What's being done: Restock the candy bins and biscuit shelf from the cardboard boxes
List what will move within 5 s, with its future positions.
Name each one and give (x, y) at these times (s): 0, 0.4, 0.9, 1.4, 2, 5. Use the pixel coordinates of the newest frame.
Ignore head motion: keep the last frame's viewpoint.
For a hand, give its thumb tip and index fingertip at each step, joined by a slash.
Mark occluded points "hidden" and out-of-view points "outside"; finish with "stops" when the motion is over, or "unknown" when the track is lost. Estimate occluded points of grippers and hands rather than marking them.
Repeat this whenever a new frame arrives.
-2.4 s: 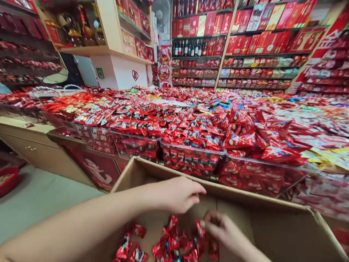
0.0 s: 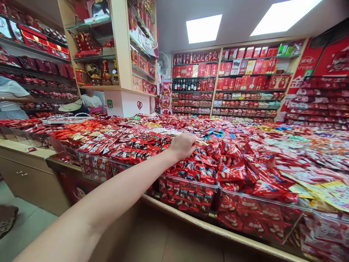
left hand: (194, 144)/(194, 146) (195, 154)/(197, 156) (205, 232)/(210, 235) (205, 226)/(216, 229) outside/(238, 260) (198, 163)/(203, 163)

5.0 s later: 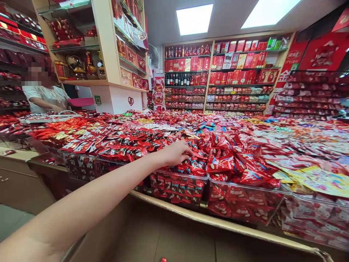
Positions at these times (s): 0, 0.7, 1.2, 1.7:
red wrapped candy: hidden hidden outside (208, 243)
left hand: (188, 157)/(193, 157) outside (197, 230)/(215, 223) (206, 253)/(225, 236)

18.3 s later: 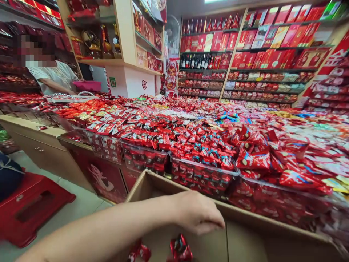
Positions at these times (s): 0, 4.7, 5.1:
left hand: (216, 229)/(224, 231) (192, 150)/(196, 148) (216, 190)/(225, 193)

